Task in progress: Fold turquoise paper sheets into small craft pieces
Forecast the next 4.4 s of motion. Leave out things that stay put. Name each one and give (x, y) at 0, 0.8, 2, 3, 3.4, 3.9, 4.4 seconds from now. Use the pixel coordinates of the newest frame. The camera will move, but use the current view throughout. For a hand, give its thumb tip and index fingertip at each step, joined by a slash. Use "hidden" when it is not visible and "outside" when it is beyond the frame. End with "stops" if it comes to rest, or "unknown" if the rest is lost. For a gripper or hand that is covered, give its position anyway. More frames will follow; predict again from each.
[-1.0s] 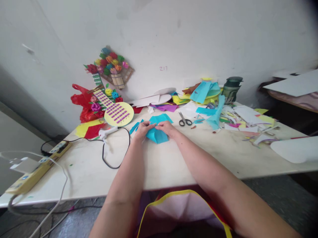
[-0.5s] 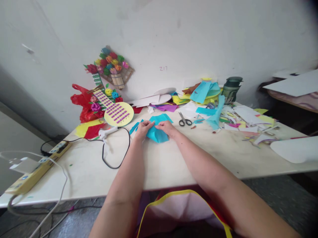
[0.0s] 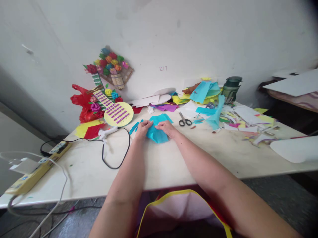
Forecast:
folded turquoise paper sheet: (157, 134) (157, 132) (151, 127) (155, 127) (155, 128) (156, 128) (157, 129)
right hand: (154, 126)/(161, 129) (155, 123)/(160, 127) (153, 124)/(154, 126) (158, 123)/(162, 124) (158, 123)/(163, 124) stops

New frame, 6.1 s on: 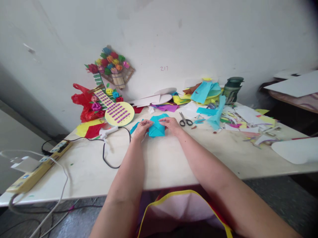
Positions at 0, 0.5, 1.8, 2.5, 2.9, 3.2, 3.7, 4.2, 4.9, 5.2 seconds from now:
right hand: (159, 123)/(159, 121) (159, 121)/(160, 123) (158, 121)/(163, 125) (158, 123)/(161, 126) (158, 123)/(163, 127) (157, 124)/(162, 127) (158, 120)/(164, 125) stops

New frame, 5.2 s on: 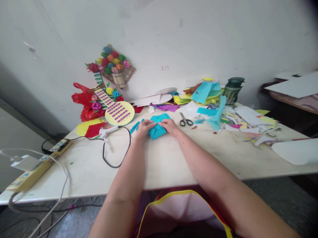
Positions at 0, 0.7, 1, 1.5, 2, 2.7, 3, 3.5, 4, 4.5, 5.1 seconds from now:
right hand: (157, 123)/(164, 126) (158, 124)/(164, 126) (158, 122)/(163, 126) (158, 122)/(164, 125) (159, 119)/(163, 125) (158, 123)/(164, 125) (158, 120)/(162, 125) (157, 124)/(160, 125) (157, 124)/(162, 125) (156, 124)/(158, 124) (157, 125)/(159, 122)

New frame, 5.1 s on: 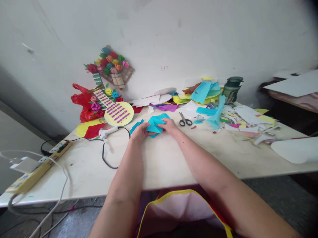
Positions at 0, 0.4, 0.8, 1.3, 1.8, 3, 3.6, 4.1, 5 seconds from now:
right hand: (157, 125)/(159, 123) (157, 125)/(159, 122) (158, 125)/(159, 121) (157, 125)/(158, 122) (157, 125)/(158, 123) (161, 129)/(152, 123) (158, 128)/(148, 126) (153, 131)/(152, 131) (154, 129)/(156, 128)

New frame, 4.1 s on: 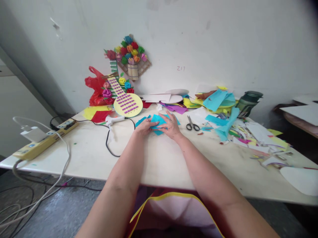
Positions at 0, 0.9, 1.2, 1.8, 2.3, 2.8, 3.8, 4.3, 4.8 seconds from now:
right hand: (158, 128)/(157, 128) (159, 127)/(161, 126) (160, 126)/(163, 128) (161, 126)/(164, 128) (162, 125)/(164, 126) (164, 119)/(167, 124) (167, 117)/(168, 122) (163, 122)/(167, 124) (163, 122)/(168, 124)

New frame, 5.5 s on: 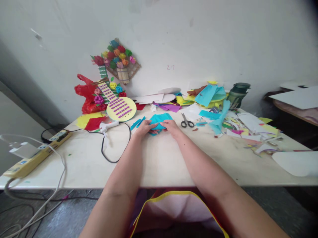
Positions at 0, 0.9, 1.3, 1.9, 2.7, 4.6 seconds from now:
left hand: (159, 125)/(158, 127) (153, 117)/(154, 122) (155, 124)/(152, 121) (156, 122)/(151, 121) (158, 124)/(154, 125) (157, 125)/(153, 127)

